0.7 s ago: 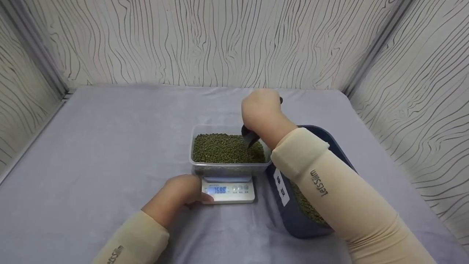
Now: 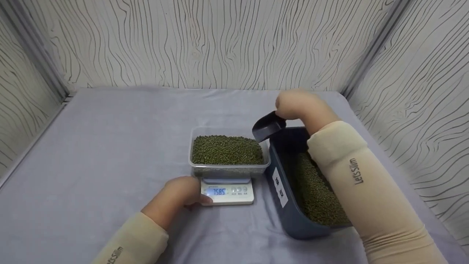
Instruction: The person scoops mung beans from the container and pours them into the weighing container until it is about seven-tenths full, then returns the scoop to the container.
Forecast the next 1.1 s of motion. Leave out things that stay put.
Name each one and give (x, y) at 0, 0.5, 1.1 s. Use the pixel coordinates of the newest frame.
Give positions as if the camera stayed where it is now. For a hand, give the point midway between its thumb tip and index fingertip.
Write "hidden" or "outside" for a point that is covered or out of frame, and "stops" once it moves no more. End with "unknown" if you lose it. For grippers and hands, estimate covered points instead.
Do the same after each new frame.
black plastic scoop: (268, 127) (309, 170) (302, 191)
right hand: (288, 121) (322, 156) (306, 180)

